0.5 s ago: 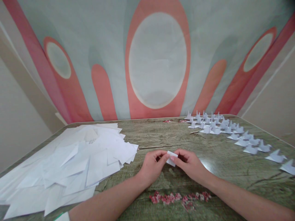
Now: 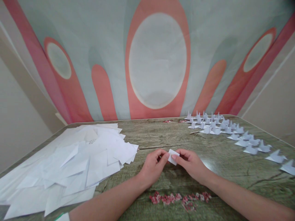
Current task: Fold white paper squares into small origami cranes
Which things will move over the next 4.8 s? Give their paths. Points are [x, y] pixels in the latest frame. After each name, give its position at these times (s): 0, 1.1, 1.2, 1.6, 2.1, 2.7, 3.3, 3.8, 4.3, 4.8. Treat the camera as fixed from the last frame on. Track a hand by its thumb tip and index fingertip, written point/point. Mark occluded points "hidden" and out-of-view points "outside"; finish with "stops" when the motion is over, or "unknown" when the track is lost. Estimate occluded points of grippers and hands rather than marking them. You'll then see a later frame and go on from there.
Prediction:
small folded white paper: [173, 157] [175, 162] [173, 160] [172, 157] [170, 158] [164, 153] [168, 158] [169, 156] [169, 154] [171, 158]
left hand: [169, 155]/[171, 160] [171, 160]/[172, 166] [171, 158]/[172, 165] [170, 157]/[170, 163] [167, 154]/[166, 157] [162, 148]/[162, 152] [168, 151]/[168, 154] [167, 151]/[168, 150] [169, 156]/[165, 148] [167, 159]/[170, 155]
right hand: [173, 157]/[173, 161] [174, 155]/[174, 161] [173, 155]/[173, 160] [172, 157]/[173, 162] [171, 163]/[175, 168] [170, 162]/[173, 169] [176, 159]/[170, 154] [177, 158]/[168, 156] [179, 153]/[173, 146] [175, 154]/[172, 154]

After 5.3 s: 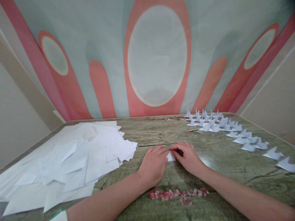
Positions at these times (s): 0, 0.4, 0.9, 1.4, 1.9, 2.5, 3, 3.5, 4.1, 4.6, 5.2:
left hand: [167, 159]/[172, 154] [169, 163]/[171, 156] [174, 171]/[171, 157] [173, 172]/[170, 160] [173, 173]/[170, 162] [170, 173]/[169, 162] [170, 173]/[170, 164] [170, 171]/[170, 163] [168, 169]/[171, 163] stops
right hand: [174, 152]/[171, 152] [173, 152]/[172, 153] [175, 157]/[172, 157] [177, 158]/[172, 155] [175, 164]/[171, 156] [176, 174]/[173, 163] [179, 160]/[175, 160] unknown

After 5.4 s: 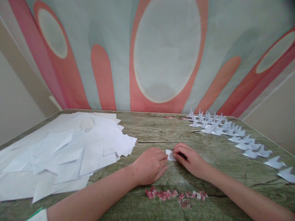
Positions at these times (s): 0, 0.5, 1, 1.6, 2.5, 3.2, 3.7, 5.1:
left hand: [169, 169]/[169, 164] [170, 173]/[173, 162] [170, 175]/[172, 162] [165, 163]/[174, 156] [165, 160]/[167, 160] [165, 159]/[166, 161] [163, 165]/[166, 166] [164, 170]/[169, 165]

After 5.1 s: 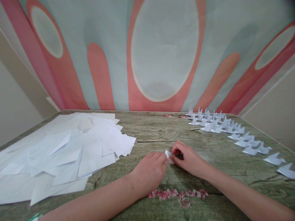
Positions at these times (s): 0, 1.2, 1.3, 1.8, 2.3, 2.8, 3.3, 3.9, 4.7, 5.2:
small folded white paper: [169, 157] [170, 155] [170, 155] [170, 156] [170, 157] [169, 156] [169, 157] [169, 157] [168, 155] [170, 164]
left hand: [163, 169]/[168, 164] [163, 170]/[168, 163] [163, 170]/[168, 164] [164, 170]/[168, 165] [163, 172]/[166, 164] [162, 171]/[165, 166] [162, 171]/[165, 167] [162, 164]/[166, 162] [168, 159]/[166, 159] [171, 161]/[167, 164]
right hand: [173, 157]/[175, 157] [180, 166]/[171, 160] [180, 167]/[171, 160] [181, 168]/[172, 161] [181, 167]/[174, 162] [180, 165]/[173, 161] [181, 160]/[174, 159] [172, 158]/[173, 156] [171, 157]/[171, 159] [171, 160]/[172, 166]

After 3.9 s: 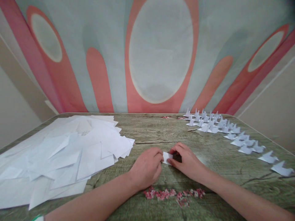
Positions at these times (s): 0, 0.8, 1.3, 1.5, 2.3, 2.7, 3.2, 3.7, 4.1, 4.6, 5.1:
small folded white paper: [167, 158] [165, 156] [167, 164] [167, 165] [166, 158] [166, 157] [166, 161] stops
left hand: [160, 164]/[164, 163] [166, 159]/[164, 160] [169, 161]/[165, 165] [168, 160]/[164, 165] [161, 162]/[171, 156] [165, 166]/[169, 155] [166, 166]/[167, 161] [166, 168]/[169, 166] [166, 167]/[166, 167] [165, 164]/[166, 166] [165, 161]/[166, 164]
right hand: [170, 159]/[171, 157] [169, 158]/[168, 160] [168, 161]/[170, 166] [168, 161]/[170, 167] [170, 157]/[171, 155] [171, 158]/[169, 159] [172, 159]/[169, 161] [174, 164]/[169, 164] [173, 165]/[169, 164] [172, 164]/[170, 165] [171, 161]/[171, 163]

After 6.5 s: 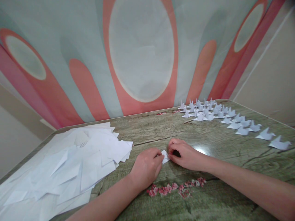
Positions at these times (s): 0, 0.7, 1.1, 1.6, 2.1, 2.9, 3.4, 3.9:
right hand: [171, 156]/[171, 158] [176, 164]/[168, 160] [175, 165]/[168, 160] [175, 166]/[168, 161] [171, 161]/[169, 162] [169, 159]/[169, 161] [170, 159]/[170, 161] [170, 155]/[170, 157]

